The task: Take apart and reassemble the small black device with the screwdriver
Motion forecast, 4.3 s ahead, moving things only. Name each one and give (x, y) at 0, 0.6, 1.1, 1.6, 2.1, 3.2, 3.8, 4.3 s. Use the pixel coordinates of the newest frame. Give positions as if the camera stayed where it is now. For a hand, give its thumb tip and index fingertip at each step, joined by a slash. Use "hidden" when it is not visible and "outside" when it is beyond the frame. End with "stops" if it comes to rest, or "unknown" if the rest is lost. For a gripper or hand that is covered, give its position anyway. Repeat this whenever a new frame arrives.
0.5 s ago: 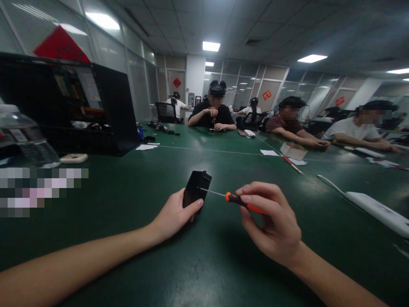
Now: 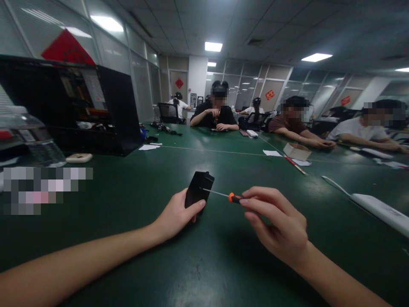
orange and black screwdriver: (238, 200) (238, 197) (225, 203) (231, 204) (228, 207) (226, 210) stops
small black device with green circuit board: (198, 192) (197, 189) (192, 186) (185, 182) stops
black device cover plate: (203, 192) (201, 189) (193, 184) (187, 178) (184, 180) stops
left hand: (208, 201)/(202, 204) (205, 198)/(200, 200) (192, 182)/(199, 193) (189, 180)/(193, 185) (190, 182)/(190, 183) stops
right hand: (248, 210)/(240, 204) (244, 212)/(236, 204) (229, 211)/(220, 200) (232, 209)/(226, 201) (230, 212)/(223, 203) (228, 215)/(222, 208) stops

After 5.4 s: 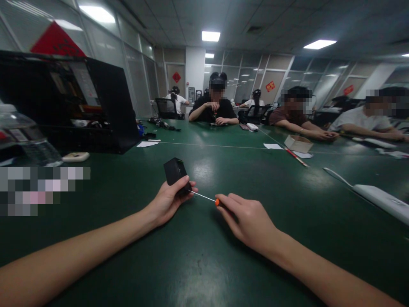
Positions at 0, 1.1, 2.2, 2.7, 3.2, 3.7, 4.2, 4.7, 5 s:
orange and black screwdriver: (220, 204) (216, 212) (213, 196) (214, 191) (225, 174) (222, 167) (225, 166) (223, 164) (222, 163)
small black device with green circuit board: (178, 177) (177, 178) (192, 193) (196, 197) (199, 190) (203, 186) (202, 185) (201, 189) (199, 188)
black device cover plate: (181, 175) (181, 175) (196, 188) (197, 194) (202, 187) (204, 182) (204, 183) (209, 183) (216, 174)
left hand: (189, 177)/(189, 178) (190, 177)/(190, 179) (196, 185)/(201, 187) (193, 200)/(195, 183) (197, 175)/(197, 175) (199, 173)/(199, 172) (200, 179)/(198, 174) (201, 186)/(199, 174) (199, 182)/(202, 177)
right hand: (220, 208)/(213, 204) (212, 213)/(208, 214) (209, 200)/(199, 188) (217, 201)/(203, 190) (215, 186)/(203, 184) (216, 182)/(207, 183) (221, 182)/(216, 175) (212, 189)/(210, 179) (222, 179)/(211, 181)

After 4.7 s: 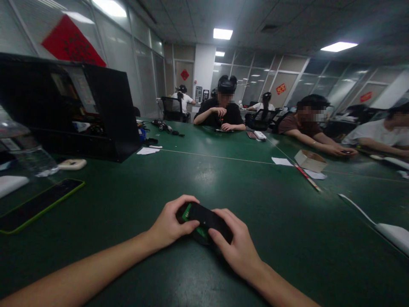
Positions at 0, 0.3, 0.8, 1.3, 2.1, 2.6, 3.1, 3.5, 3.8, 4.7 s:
small black device with green circuit board: (198, 226) (196, 224) (189, 227) (186, 228) (194, 225) (195, 230) stops
black device cover plate: (208, 220) (216, 209) (212, 220) (213, 223) (214, 230) (204, 235) (201, 235) (203, 235) (200, 235) (197, 232)
left hand: (199, 222)/(198, 205) (196, 217)/(201, 209) (194, 208)/(196, 196) (192, 206)/(205, 214) (195, 214)/(198, 197) (202, 229)/(198, 197) (201, 228)/(198, 200) (201, 225)/(200, 203) (201, 227)/(200, 205) (195, 211)/(197, 200)
right hand: (210, 229)/(209, 214) (223, 219)/(211, 218) (219, 225)/(204, 225) (220, 226)/(206, 227) (217, 228)/(209, 221) (209, 230)/(207, 227) (206, 232)/(206, 231) (206, 229)/(213, 238) (203, 232)/(215, 242) (202, 232)/(212, 248)

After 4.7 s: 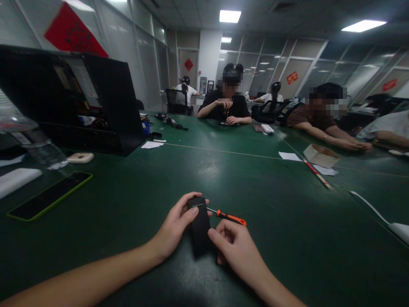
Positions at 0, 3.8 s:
right hand: (205, 227)/(215, 242) (203, 240)/(203, 227)

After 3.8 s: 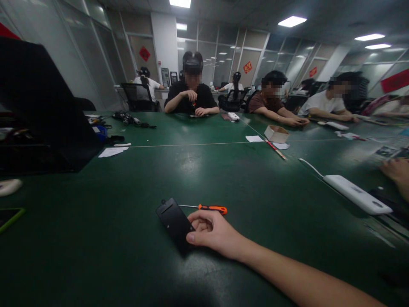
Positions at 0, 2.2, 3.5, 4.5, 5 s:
orange and black screwdriver: (205, 207) (205, 207) (205, 207) (207, 211) (221, 207)
small black device with green circuit board: (175, 228) (183, 216) (183, 216) (173, 200) (171, 197)
black device cover plate: (176, 224) (184, 214) (182, 214) (173, 197) (171, 194)
right hand: (184, 242)/(185, 227) (191, 227)/(188, 215) (184, 231)/(180, 216) (209, 212)/(207, 205) (229, 205)/(230, 202)

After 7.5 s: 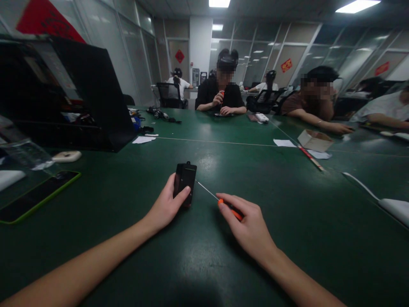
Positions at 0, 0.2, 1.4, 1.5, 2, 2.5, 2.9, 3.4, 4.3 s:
orange and black screwdriver: (225, 206) (224, 209) (218, 212) (218, 215) (221, 210) (222, 215) (231, 199) (235, 206) (216, 222)
small black device with green circuit board: (184, 185) (187, 188) (188, 189) (188, 189) (189, 188) (195, 201) (196, 209) stops
black device cover plate: (187, 185) (189, 188) (192, 190) (192, 190) (191, 187) (199, 199) (197, 206) stops
left hand: (192, 187)/(189, 180) (192, 188)/(191, 181) (193, 194)/(189, 178) (193, 194)/(188, 177) (194, 191)/(193, 180) (200, 213)/(194, 183) (202, 219)/(206, 194) (208, 213)/(205, 202) (205, 214)/(204, 200)
right hand: (220, 206)/(214, 197) (221, 206)/(214, 197) (218, 210)/(209, 207) (218, 207)/(209, 209) (210, 217)/(210, 203) (210, 225)/(207, 205) (237, 204)/(229, 198) (245, 205)/(235, 202) (218, 224)/(219, 226)

